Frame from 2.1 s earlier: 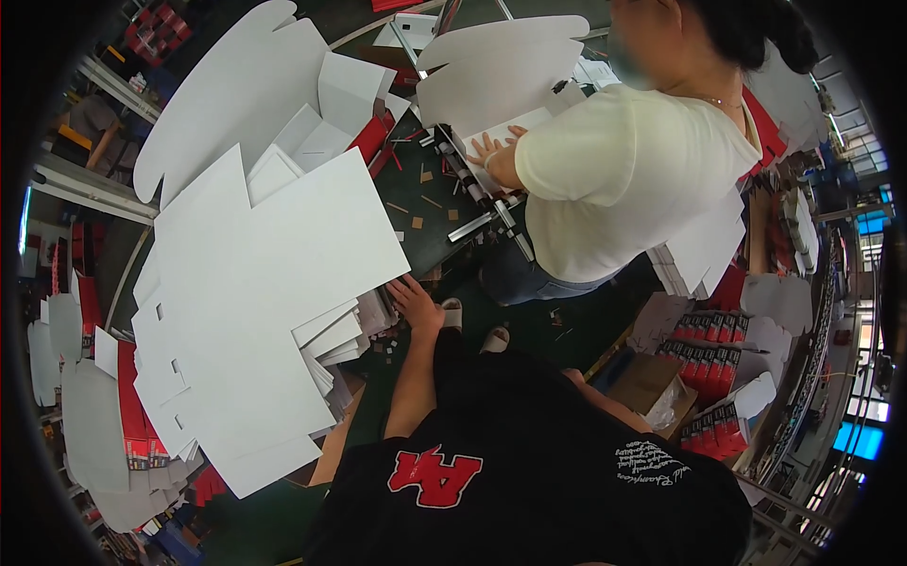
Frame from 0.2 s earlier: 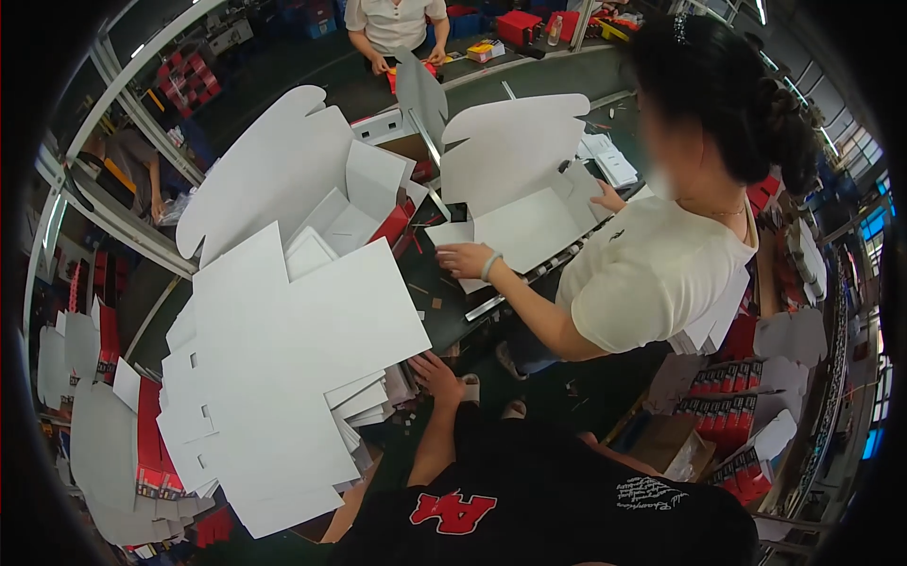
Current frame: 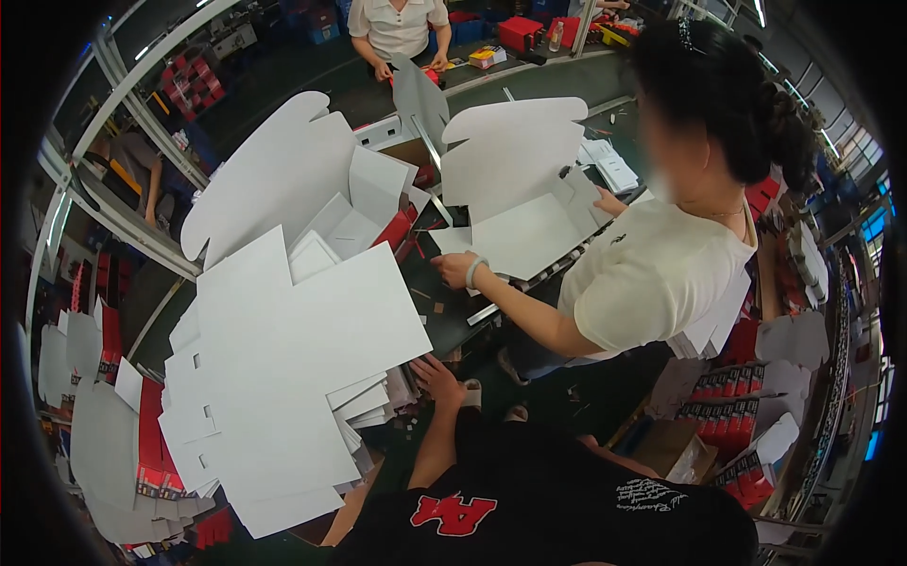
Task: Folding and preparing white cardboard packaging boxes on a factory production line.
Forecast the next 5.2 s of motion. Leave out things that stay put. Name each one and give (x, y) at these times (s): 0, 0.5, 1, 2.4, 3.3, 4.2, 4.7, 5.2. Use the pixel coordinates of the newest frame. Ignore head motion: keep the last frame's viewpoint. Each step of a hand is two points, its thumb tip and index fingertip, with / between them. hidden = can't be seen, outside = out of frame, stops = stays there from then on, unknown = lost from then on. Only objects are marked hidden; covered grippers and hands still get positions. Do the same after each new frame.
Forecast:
right hand: (565, 440)/(565, 433) (567, 439)/(571, 438) (541, 430)/(546, 431) (577, 449)/(580, 449) (575, 449)/(578, 448) (574, 445)/(579, 449) stops

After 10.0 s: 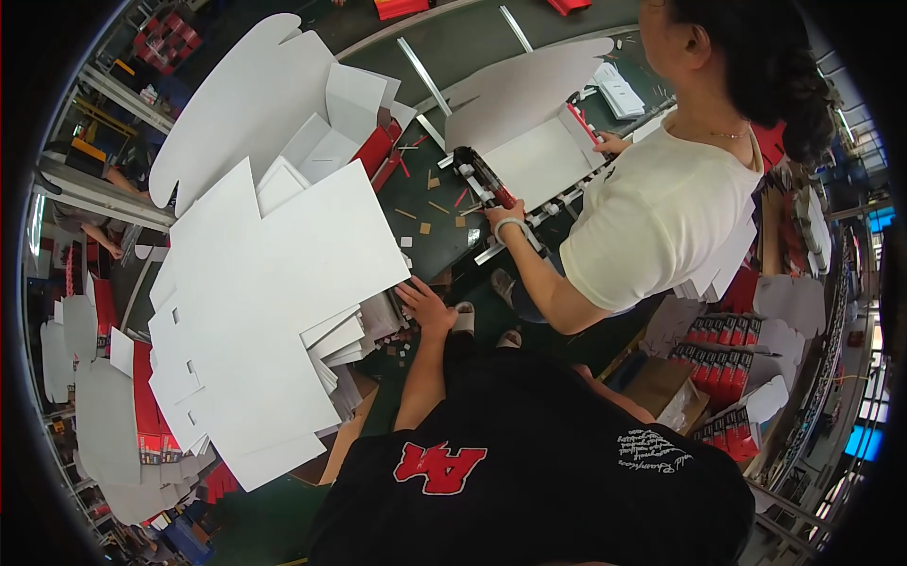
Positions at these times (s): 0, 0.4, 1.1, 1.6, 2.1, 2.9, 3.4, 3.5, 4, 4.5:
white die-cut cardboard blank: (261, 299) (261, 299) (261, 299) (261, 299) (261, 299) (261, 299) (261, 299) (261, 299) (277, 315) (349, 280)
left hand: (453, 308)/(410, 278) (451, 309)/(408, 281) (453, 306)/(412, 276) (449, 307)/(411, 278) (441, 309)/(413, 280) (425, 352)/(424, 347) (395, 360)/(407, 360) (411, 361)/(420, 364) (309, 486)/(314, 460) (250, 347)/(238, 329)
right hand: (561, 375)/(567, 374) (561, 375)/(565, 375) (567, 374)/(573, 373) (566, 376)/(570, 374) (565, 385)/(570, 383) (541, 421)/(545, 421) (507, 351)/(506, 351) (472, 292)/(475, 286) (523, 224)/(511, 213) (503, 294)/(498, 272)

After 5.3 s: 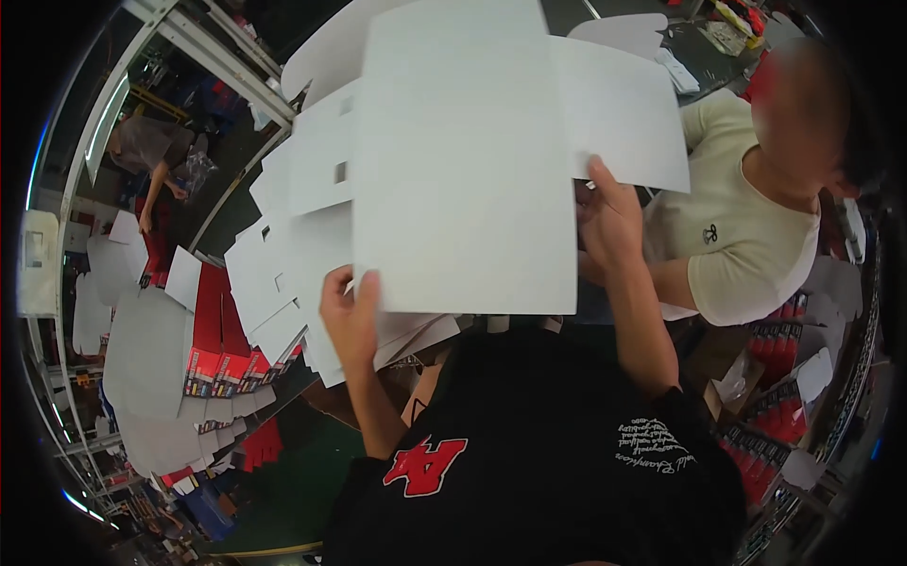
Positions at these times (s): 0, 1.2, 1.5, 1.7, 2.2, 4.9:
white die-cut cardboard blank: (465, 149) (377, 474) (410, 467) (417, 451) (466, 459) (614, 362)
left hand: (371, 278)/(365, 268) (314, 509)/(294, 502) (331, 515)/(319, 500) (319, 483)/(311, 472) (362, 436)/(354, 402) (565, 415)/(573, 389)
right hand: (598, 158)/(576, 150) (450, 482)/(437, 470) (506, 474)/(490, 467) (525, 472)/(510, 462) (561, 459)/(553, 453) (594, 440)/(612, 383)

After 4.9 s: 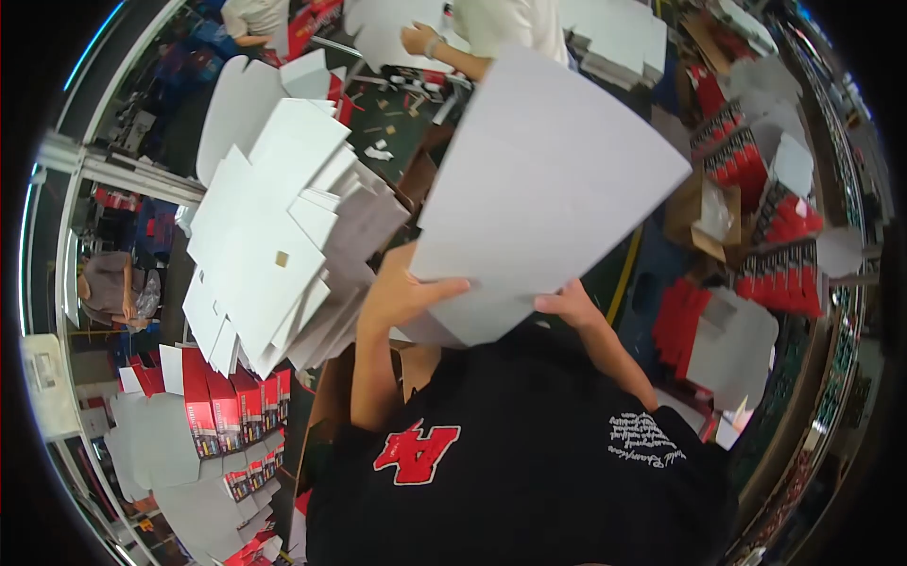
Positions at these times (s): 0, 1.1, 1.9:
white die-cut cardboard blank: (517, 226) (523, 171) (533, 179)
left hand: (469, 284)/(468, 260) (484, 201)/(477, 198) (449, 193)/(400, 196)
right hand: (538, 306)/(530, 247) (544, 214)/(534, 204) (559, 194)/(560, 177)

